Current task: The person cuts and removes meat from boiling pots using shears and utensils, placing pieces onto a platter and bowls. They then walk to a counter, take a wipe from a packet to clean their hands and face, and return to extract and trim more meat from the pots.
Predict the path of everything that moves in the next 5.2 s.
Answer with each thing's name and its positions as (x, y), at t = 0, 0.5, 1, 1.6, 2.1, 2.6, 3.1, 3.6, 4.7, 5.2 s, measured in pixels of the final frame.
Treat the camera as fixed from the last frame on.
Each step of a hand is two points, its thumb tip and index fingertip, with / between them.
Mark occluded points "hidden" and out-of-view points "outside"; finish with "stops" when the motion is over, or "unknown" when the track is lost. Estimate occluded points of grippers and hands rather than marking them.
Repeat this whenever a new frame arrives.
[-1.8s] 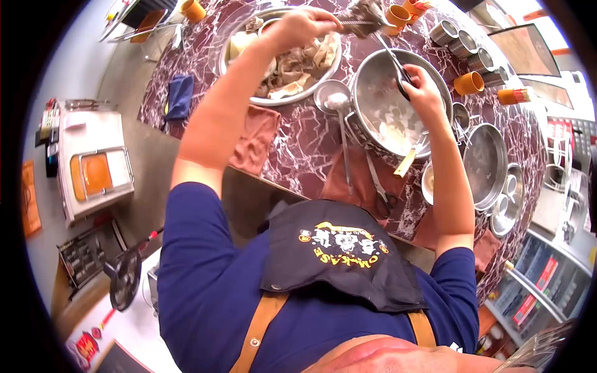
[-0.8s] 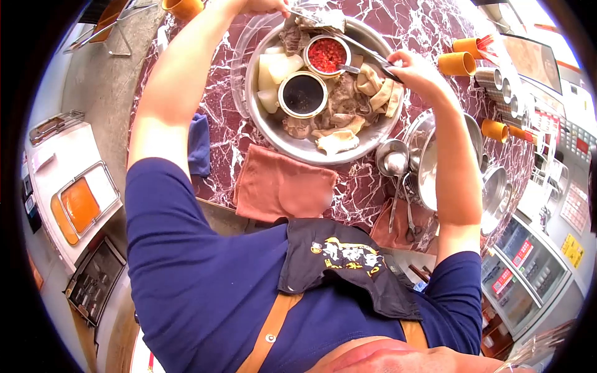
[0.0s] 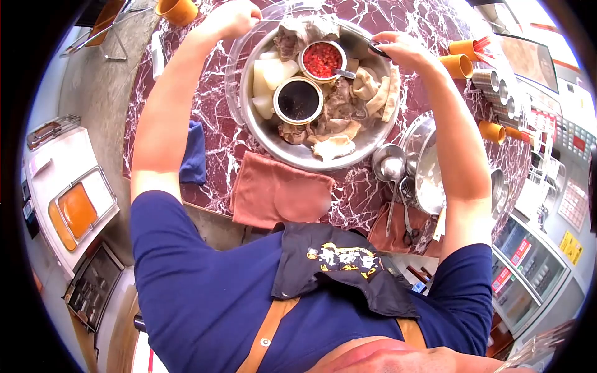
metal two-pronged meat fork: (275, 21) (271, 28) (270, 33) (260, 36) (271, 30) (284, 28) (282, 42) (284, 45) (438, 160) (440, 175)
black-handled kitchen shears: (368, 44) (374, 38) (371, 27) (343, 27) (321, 20) (363, 44) (355, 50) (365, 50) (395, 246) (395, 246)
ragged piece of boiled meat: (312, 29) (308, 30) (311, 27) (301, 29) (299, 32) (309, 29) (305, 33) (308, 32) hidden hidden
left hand: (256, 20)/(259, 20) (252, 30)/(252, 28) (250, 38)/(249, 39) (245, 43)/(246, 40) (249, 36)/(251, 33) (265, 35)/(267, 32) (258, 51)/(263, 46) (261, 53)/(263, 48) (426, 161)/(422, 152) (435, 180)/(432, 174)
right hand: (376, 45)/(372, 36) (373, 36)/(374, 43) (375, 24)/(378, 33) (369, 39)/(347, 23) (346, 33)/(342, 32) (376, 68)/(377, 56) (366, 58)/(359, 54) (366, 51)/(362, 55) (435, 231)/(453, 223) (435, 224)/(442, 208)

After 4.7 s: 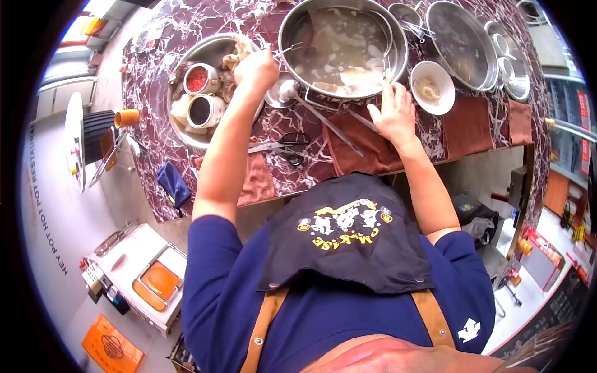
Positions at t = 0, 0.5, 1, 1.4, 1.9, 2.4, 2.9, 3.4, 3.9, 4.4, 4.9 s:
metal two-pronged meat fork: (289, 48) (334, 55) (353, 62) (358, 73) (273, 97) (274, 103) (313, 71) (340, 90) (324, 52) (310, 22) (275, 28)
wooden-handled strainer: (388, 76) (368, 92) (362, 88) (386, 90) (396, 79) (389, 78) (398, 74) (402, 66) stops
flat slab of boiled meat: hidden hidden hidden hidden hidden hidden hidden (319, 41) (317, 50) (316, 8) (298, 7)
brown strip of boiled meat: hidden (337, 45) (357, 46) (357, 48) (360, 51) (355, 56) (357, 43) (358, 40) (354, 38) (361, 35) (362, 43)
left hand: (270, 61)/(268, 60) (329, 63)/(328, 62) (349, 68)/(348, 67) (346, 83)/(346, 82) (267, 119)/(268, 113) (267, 123)/(268, 118) (299, 73)/(299, 72) (325, 103)/(323, 101) (299, 50)/(297, 53) (311, 40)/(312, 38) (274, 43)/(278, 39)
right hand: (374, 107)/(385, 81) (367, 101)/(381, 81) (350, 97)/(359, 89) (394, 101)/(390, 89) (403, 86)/(394, 77) (405, 86)/(390, 76) (413, 82)/(399, 72) (416, 76)/(401, 65) (412, 77)/(400, 68) (419, 70)/(405, 61) (419, 70)/(403, 64)

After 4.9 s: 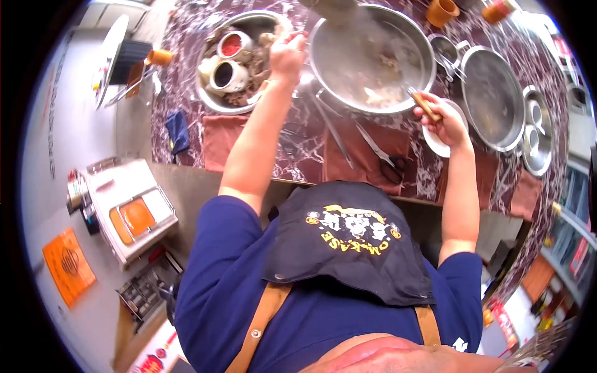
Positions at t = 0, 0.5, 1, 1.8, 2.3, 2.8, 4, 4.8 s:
metal two-pronged meat fork: (306, 22) (244, 18) (230, 32) (284, 26) (337, 28) (329, 34) (358, 45) (365, 37)
black-handled kitchen shears: (382, 156) (382, 156) (382, 156) (382, 156) (382, 156) (382, 156) (383, 156) (402, 155)
wooden-handled strainer: (415, 95) (412, 97) (404, 96) (397, 98) (411, 103) (419, 105) (420, 91) (420, 91)
flat slab of boiled meat: (331, 8) (253, 11) (219, 30) hidden hidden hidden hidden hidden
brown strip of boiled meat: (387, 61) (368, 45) (369, 47) (366, 49) (375, 52) (366, 52) (385, 53) (381, 38)
left hand: (301, 35)/(306, 33) (236, 36)/(239, 34) (225, 39)/(225, 40) (267, 47)/(270, 45) (315, 29)/(320, 28) (310, 32)/(311, 31) (341, 46)/(343, 47) (350, 42)/(356, 43)
right hand: (433, 104)/(421, 94) (428, 107)/(419, 95) (418, 110)/(413, 98) (402, 111)/(398, 104) (415, 127)/(414, 110) (429, 123)/(425, 109) (394, 172)/(404, 157) (415, 183)/(415, 166)

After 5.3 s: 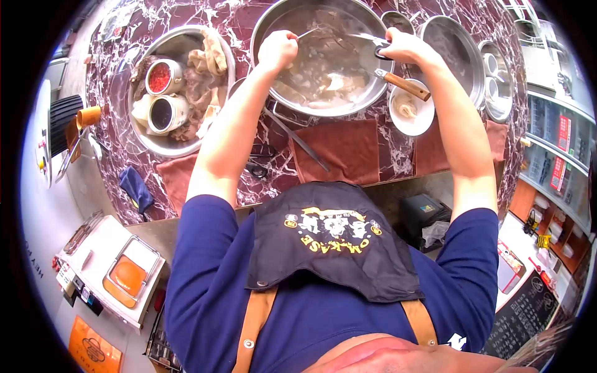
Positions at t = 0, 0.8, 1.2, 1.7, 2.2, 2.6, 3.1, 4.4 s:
metal two-pronged meat fork: (307, 33) (309, 36) (311, 34) (315, 34) (308, 31) (302, 33) (302, 37) (263, 30)
black-handled kitchen shears: (375, 40) (383, 42) (365, 33) (356, 34) (369, 30) (352, 31) (342, 31) (358, 46)
brown strip of boiled meat: (328, 30) (320, 28) (313, 25) (317, 25) (311, 20) (302, 20) (304, 22) (281, 11)
left hand: (293, 40)/(296, 39) (304, 48)/(305, 49) (307, 47)/(309, 49) (311, 48)/(313, 49) (303, 47)/(306, 48) (301, 48)/(304, 49) (296, 52)/(301, 53) (253, 52)/(263, 50)
right hand: (383, 52)/(390, 40) (395, 62)/(397, 41) (375, 51)/(380, 31) (366, 48)/(369, 32) (387, 46)/(382, 26) (367, 40)/(357, 26) (352, 42)/(344, 23) (376, 60)/(366, 40)

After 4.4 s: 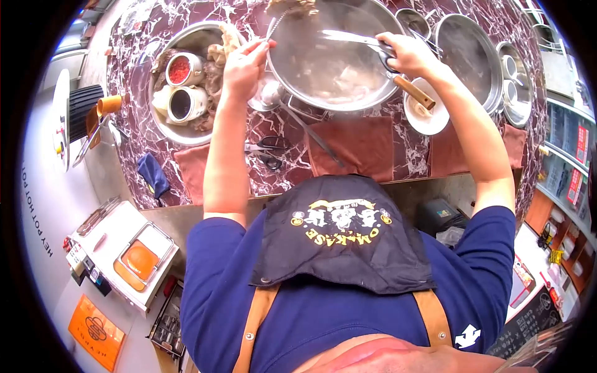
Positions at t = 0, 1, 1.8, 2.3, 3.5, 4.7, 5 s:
metal two-pronged meat fork: (275, 26) (268, 30) (162, 51) (155, 66) (187, 46) (315, 40) (325, 45)
black-handled kitchen shears: (370, 42) (340, 43) (230, 53) (199, 45) (329, 148) (337, 157) (337, 157)
brown strip of boiled meat: (292, 7) (287, 6) (172, 41) (157, 60) hidden hidden hidden
left hand: (266, 46)/(275, 45) (260, 56)/(269, 52) (156, 62)/(160, 60) (157, 76)/(160, 73) (175, 63)/(176, 60) (299, 44)/(298, 43) (317, 53)/(314, 52)
right hand: (389, 56)/(378, 36) (363, 61)/(352, 42) (226, 74)/(230, 56) (195, 59)/(195, 47) (338, 175)/(333, 154) (422, 106)/(415, 88) (419, 114)/(415, 93)

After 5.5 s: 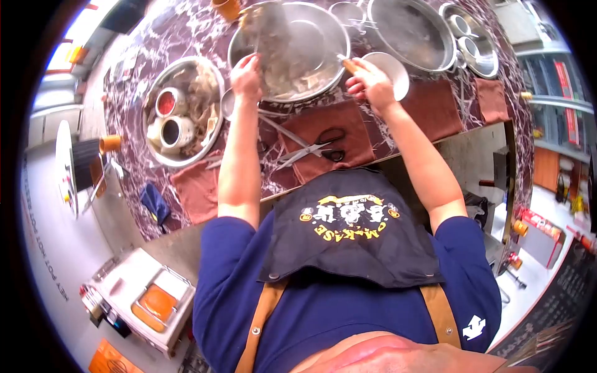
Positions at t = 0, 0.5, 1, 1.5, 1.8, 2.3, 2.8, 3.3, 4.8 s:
metal two-pronged meat fork: (257, 45) (296, 12) (460, 15) (460, 28) (458, 36) (460, 39) (466, 54) (426, 98) (449, 50)
black-handled kitchen shears: (313, 148) (313, 148) (313, 148) (313, 148) (313, 148) (313, 148) (313, 148) (313, 148) (504, 98)
large chunk of boiled meat: (268, 28) outside (452, 5) (452, 17) (450, 22) (451, 25) stops
left hand: (256, 58)/(259, 55) (290, 27)/(296, 24) (459, 23)/(459, 21) (461, 34)/(459, 34) (459, 44)/(457, 44) (460, 48)/(459, 47) (467, 68)/(466, 70) (429, 119)/(430, 118) (444, 67)/(443, 62)
right hand: (359, 71)/(353, 62) (384, 89)/(376, 76) (486, 119)/(480, 114) (496, 128)/(489, 126) (495, 121)/(489, 119) (493, 98)/(489, 95) (489, 96)/(486, 93) (463, 99)/(460, 100) (501, 103)/(500, 94)

